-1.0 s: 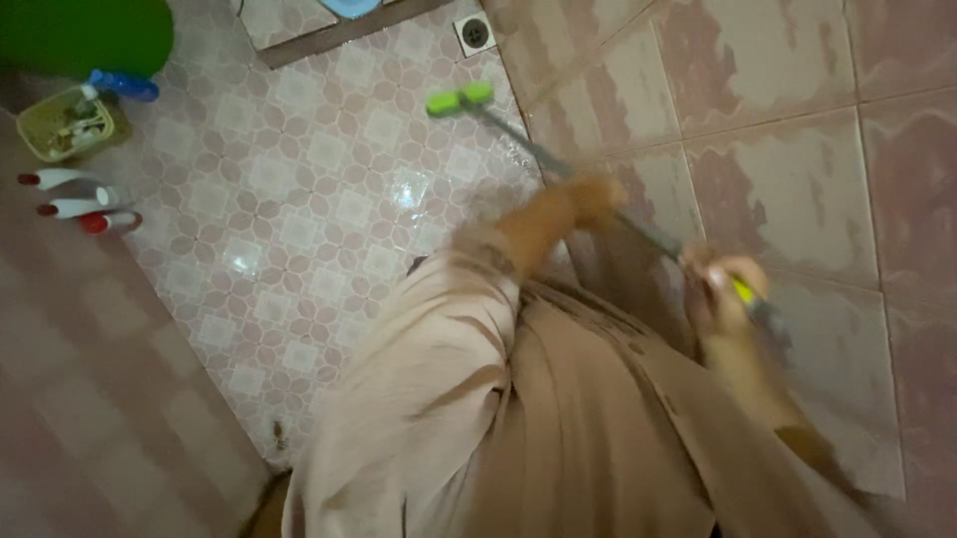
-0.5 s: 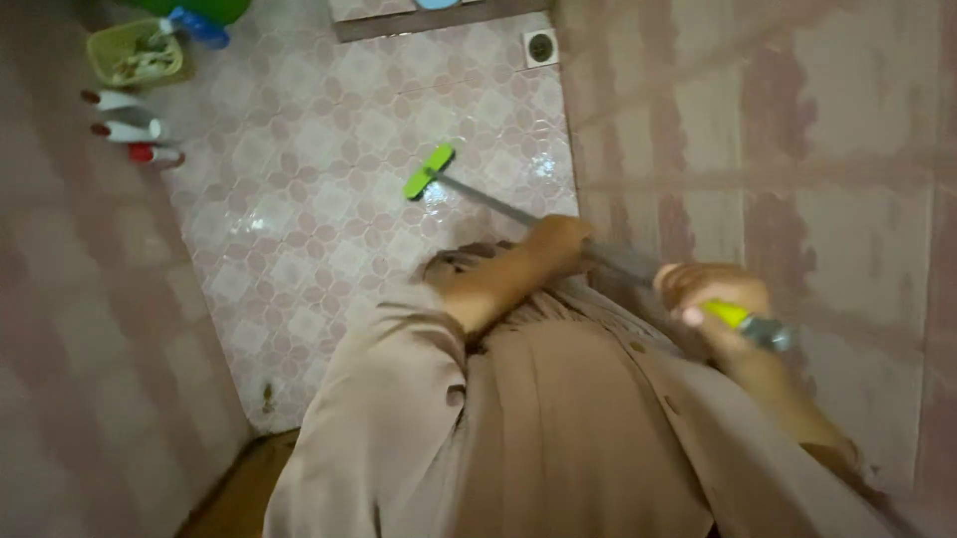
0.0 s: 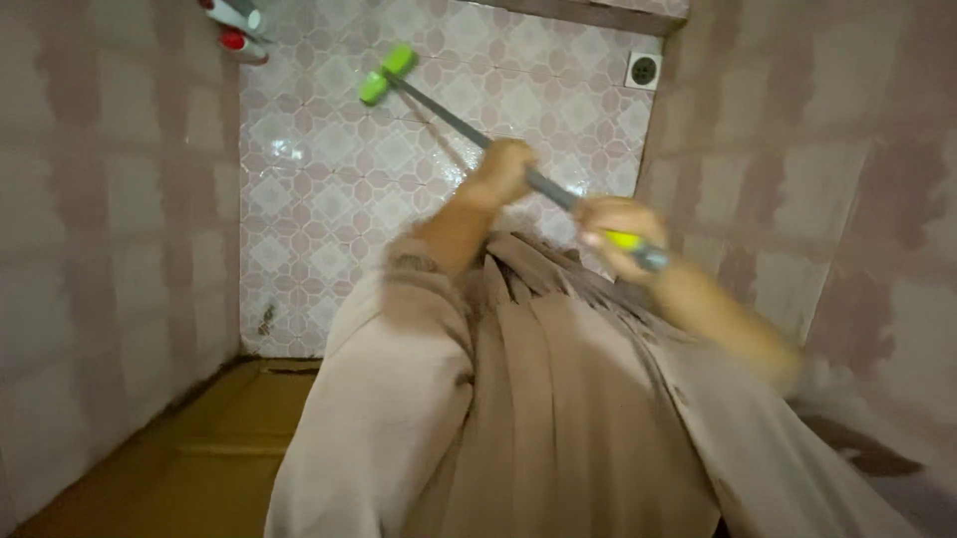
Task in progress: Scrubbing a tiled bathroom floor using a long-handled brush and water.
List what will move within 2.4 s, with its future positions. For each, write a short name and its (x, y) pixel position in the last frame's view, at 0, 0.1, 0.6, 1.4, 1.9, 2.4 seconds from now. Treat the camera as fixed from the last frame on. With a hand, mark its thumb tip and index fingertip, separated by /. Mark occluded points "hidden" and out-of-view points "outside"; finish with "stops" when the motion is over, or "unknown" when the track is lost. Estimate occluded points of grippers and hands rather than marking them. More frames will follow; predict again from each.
long-handled green scrub brush: (505, 160) (545, 187) (381, 189) (378, 161) (572, 97) (698, 16)
left hand: (538, 177)/(530, 176) (575, 210)/(576, 200) (429, 180)/(424, 181) (421, 151)/(414, 159) (593, 113)/(586, 113) (691, 44)/(680, 45)
right hand: (588, 237)/(597, 248) (659, 270)/(658, 274) (459, 231)/(457, 233) (456, 204)/(459, 211) (692, 137)/(703, 141) outside

